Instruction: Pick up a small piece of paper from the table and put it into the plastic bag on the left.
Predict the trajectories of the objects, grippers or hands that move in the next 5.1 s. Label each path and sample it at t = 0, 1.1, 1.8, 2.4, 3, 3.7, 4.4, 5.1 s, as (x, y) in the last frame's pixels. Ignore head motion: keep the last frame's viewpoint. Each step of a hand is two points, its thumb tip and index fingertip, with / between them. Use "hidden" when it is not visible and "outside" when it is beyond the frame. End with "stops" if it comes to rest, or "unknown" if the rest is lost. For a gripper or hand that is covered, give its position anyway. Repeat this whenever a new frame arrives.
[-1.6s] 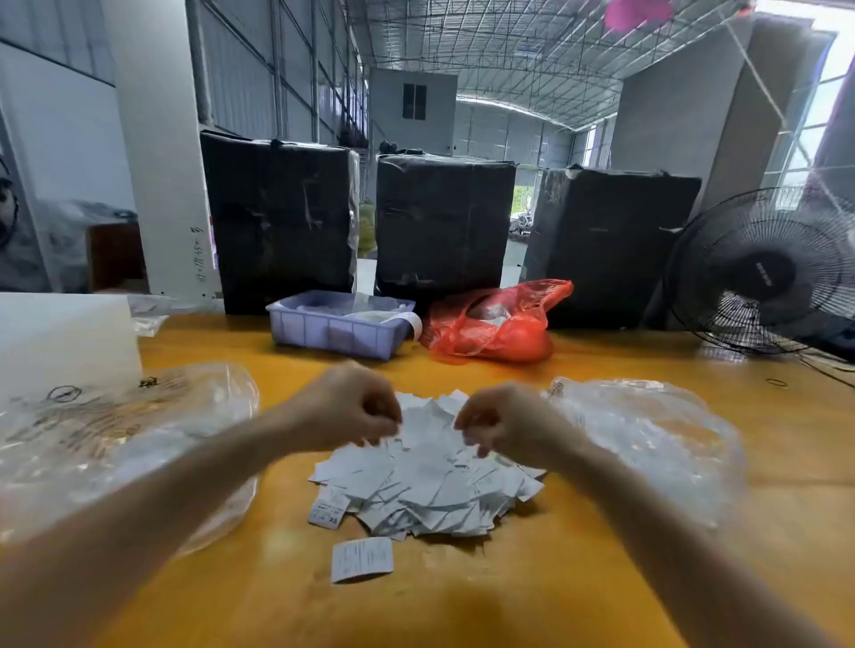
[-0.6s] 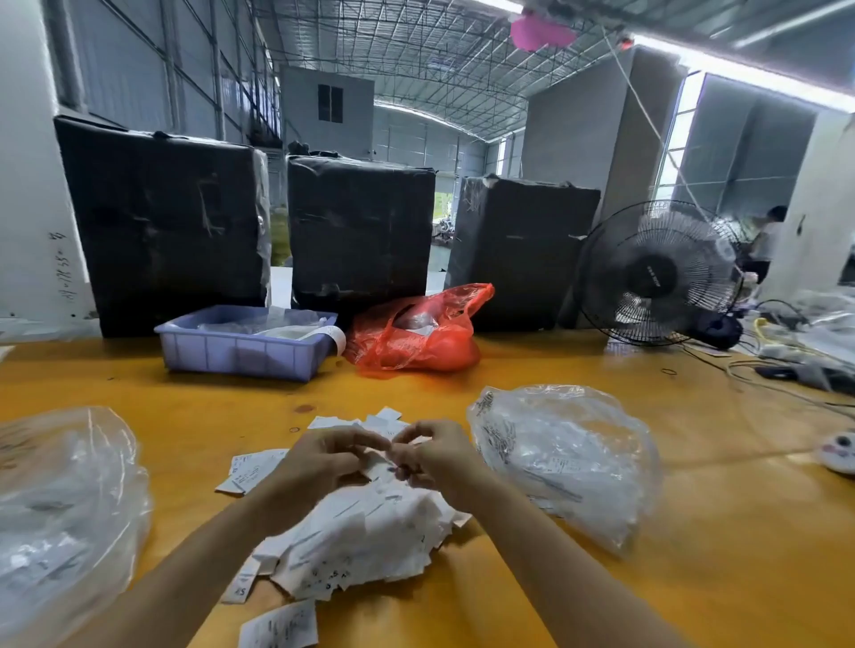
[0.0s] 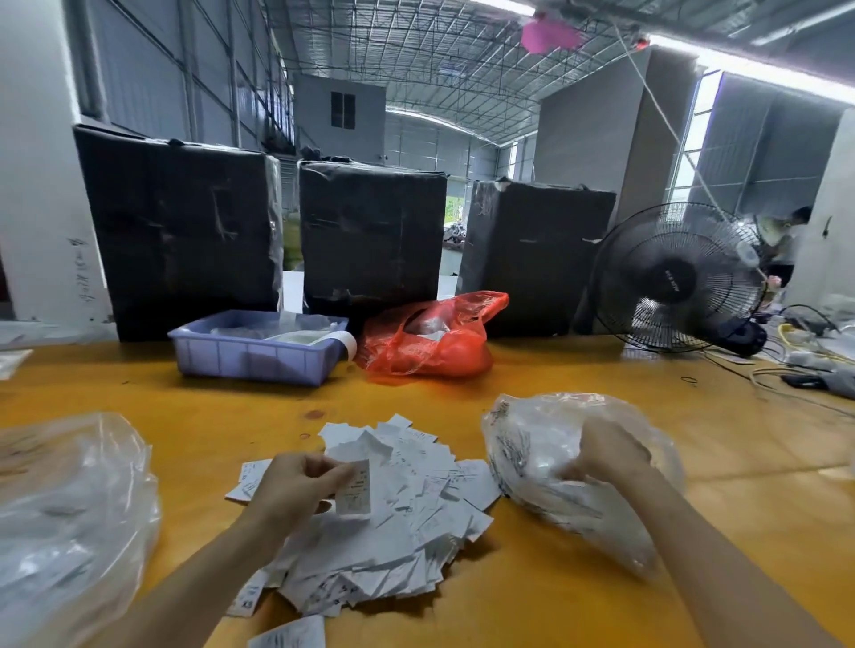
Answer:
small white printed paper label: (353, 489) (352, 501) (368, 513) (388, 461) (360, 461) (366, 476) (410, 456) (394, 475)
left hand: (353, 469)/(354, 480) (353, 478)/(350, 466) (367, 490)/(378, 492) (362, 420)/(401, 467) (377, 476)/(381, 490) (372, 454)/(387, 474) (363, 459)/(350, 472) (400, 488)/(381, 517)
right hand: (555, 476)/(588, 465) (576, 436)/(577, 444) (563, 454)/(595, 481) (379, 495)/(397, 492) (425, 459)/(429, 472) (569, 408)/(573, 422) (411, 459)/(408, 460) (382, 459)/(381, 477)

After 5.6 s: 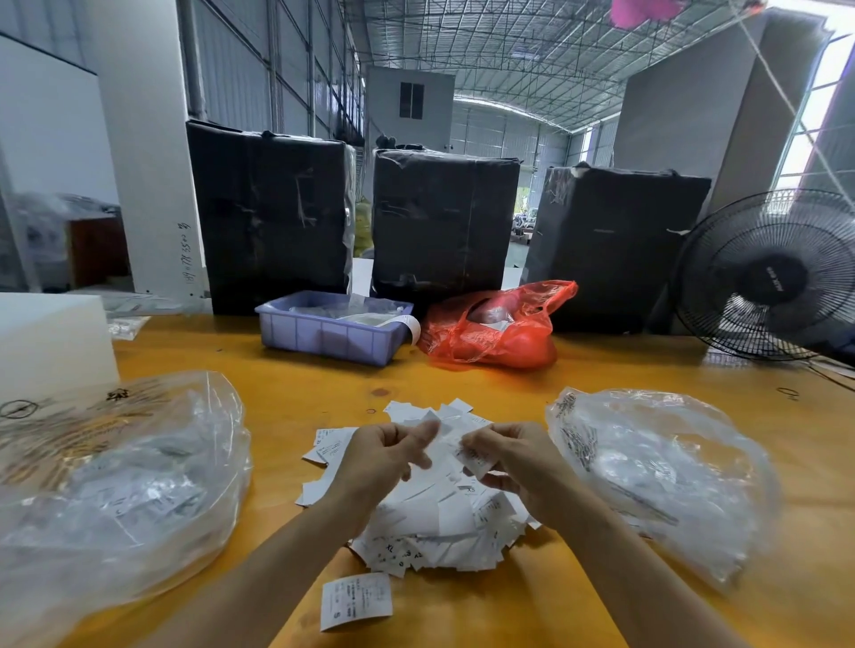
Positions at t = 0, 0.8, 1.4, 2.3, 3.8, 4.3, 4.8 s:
small white printed paper label: (474, 457) (488, 412) (471, 440) (465, 456) (458, 443) (464, 457) (465, 462)
left hand: (438, 420)/(431, 446) (436, 427)/(434, 446) (442, 427)/(443, 447) (446, 433)/(450, 477) (429, 414)/(443, 455) (444, 439)/(461, 464) (443, 447)/(447, 449)
right hand: (461, 440)/(458, 451) (477, 421)/(486, 402) (456, 457)/(460, 425) (451, 475)/(453, 439) (449, 451)/(466, 451) (445, 456)/(457, 455) (449, 467)/(466, 466)

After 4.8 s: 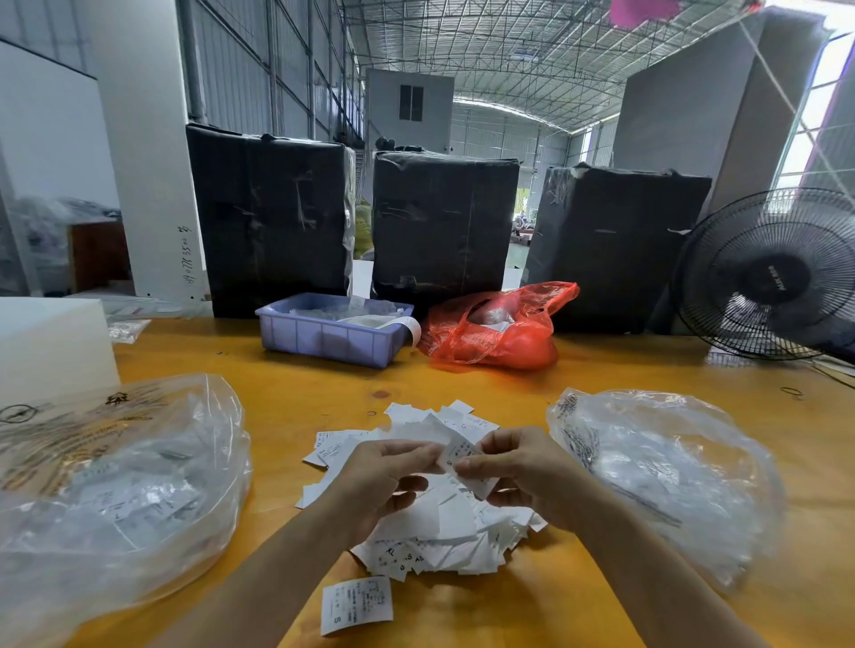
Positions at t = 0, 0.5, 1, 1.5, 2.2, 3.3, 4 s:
small white printed paper label: (466, 464) (459, 455) (425, 433) (433, 447) (432, 463) hidden hidden
left hand: (443, 449)/(448, 451) (454, 456)/(456, 465) (439, 444)/(422, 437) (428, 428)/(429, 439) (434, 432)/(433, 441) (264, 388)/(243, 383) (423, 477)/(427, 485)
right hand: (450, 469)/(467, 468) (452, 461)/(469, 439) (423, 440)/(425, 419) (446, 431)/(443, 422) (441, 447)/(447, 428) (621, 416)/(618, 425) (654, 453)/(662, 459)

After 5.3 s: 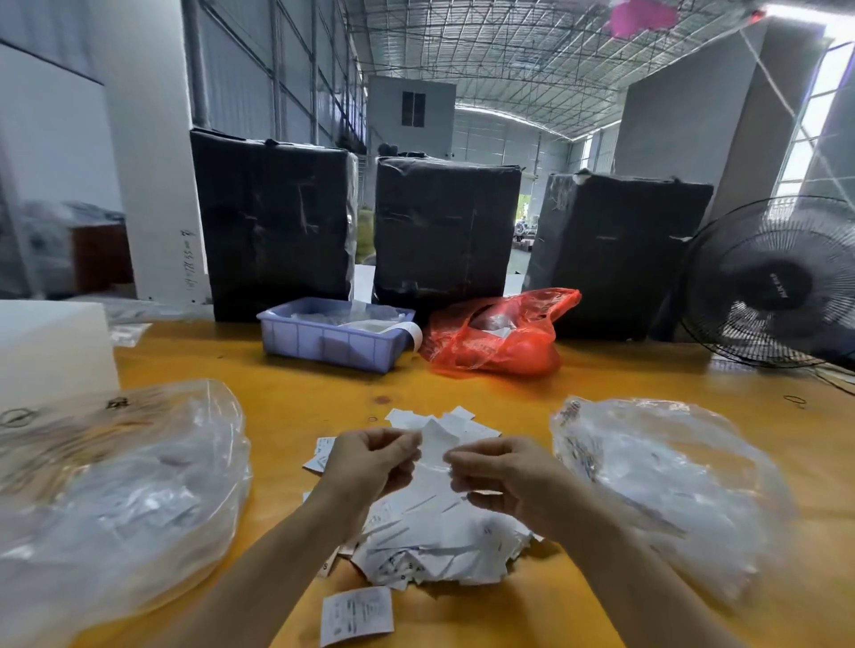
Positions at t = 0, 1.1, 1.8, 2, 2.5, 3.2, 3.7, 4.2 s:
small white printed paper label: hidden hidden hidden hidden (458, 434) (455, 444) (474, 424) (468, 433)
left hand: (421, 436)/(422, 447) (428, 449)/(428, 449) (406, 441)/(401, 442) (405, 444)/(398, 445) (422, 451)/(416, 454) (432, 463)/(426, 464) (443, 472)/(444, 470) (443, 474)/(444, 469)
right hand: (444, 465)/(441, 469) (422, 454)/(425, 455) (440, 477)/(445, 467) (408, 497)/(424, 449) (478, 436)/(479, 435) (462, 425)/(467, 414) (467, 431)/(468, 422) (460, 439)/(465, 435)

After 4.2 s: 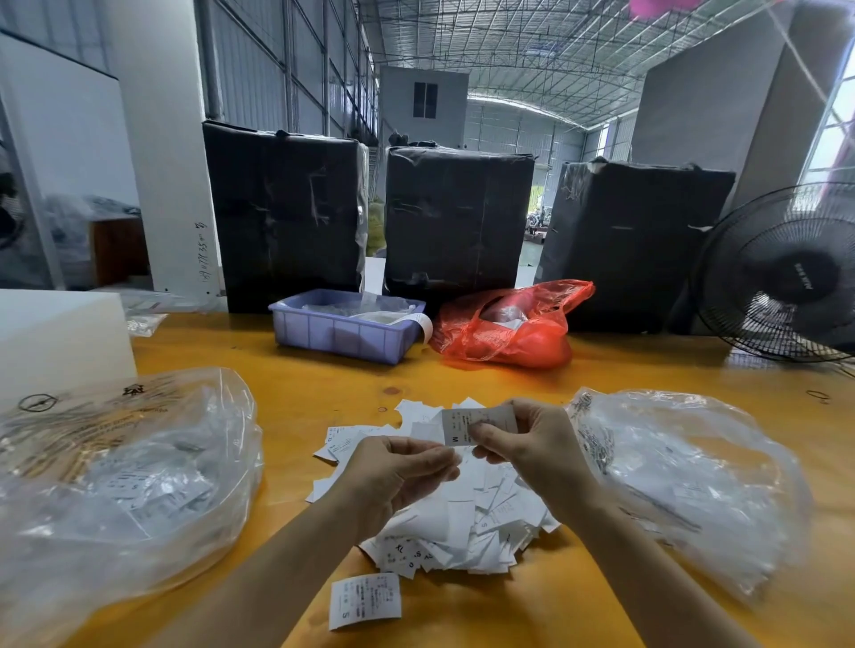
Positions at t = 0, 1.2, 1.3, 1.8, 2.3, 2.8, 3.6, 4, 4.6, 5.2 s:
small white printed paper label: (477, 424) (484, 418) (483, 421) (471, 437) (475, 465) (475, 470) (463, 446) (458, 437) (437, 473) (454, 450)
left hand: (451, 464)/(453, 459) (444, 455)/(450, 455) (444, 456)/(450, 456) (443, 456)/(449, 454) (450, 443)/(453, 457) (452, 438)/(457, 463) (455, 457)/(453, 454) (455, 446)/(451, 448) (448, 434)/(451, 438) (446, 452)/(446, 448)
right hand: (469, 429)/(474, 426) (476, 425)/(483, 422) (476, 429)/(483, 424) (465, 446)/(474, 440) (468, 481)/(476, 468) (467, 487)/(474, 475) (463, 449)/(468, 420) (466, 426)/(466, 395) (458, 438)/(449, 444) (462, 420)/(473, 416)

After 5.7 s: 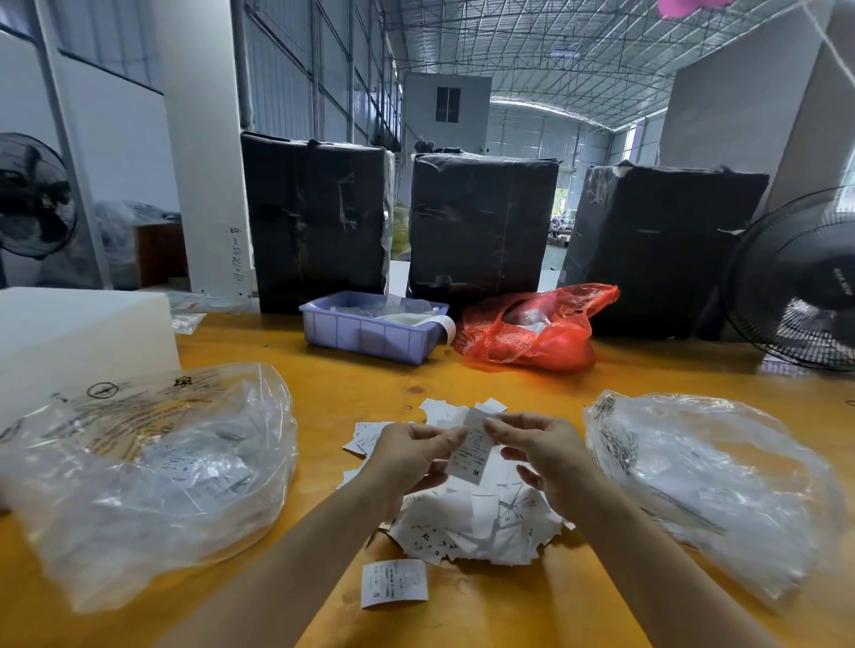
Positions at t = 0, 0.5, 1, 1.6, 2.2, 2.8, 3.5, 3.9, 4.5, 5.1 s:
small white printed paper label: (472, 446) (260, 390) hidden hidden hidden hidden hidden hidden hidden hidden
small white printed paper label: hidden hidden hidden hidden (485, 434) (467, 438) (492, 429) (484, 429) (526, 412) (533, 417)
left hand: (469, 428)/(465, 437) (256, 393)/(248, 398) (223, 396)/(216, 381) (447, 470)/(467, 455) (488, 419)/(493, 439) (463, 430)/(466, 434) (500, 385)/(517, 434) (483, 420)/(485, 425) (485, 423)/(482, 425) (494, 428)/(476, 408)
right hand: (480, 420)/(483, 427) (464, 462)/(460, 463) (487, 468)/(478, 462) (472, 476)/(473, 474) (500, 428)/(494, 454) (682, 441)/(702, 463) (497, 441)/(506, 451) (501, 401)/(503, 427) (524, 404)/(524, 404) (524, 399)/(521, 416)

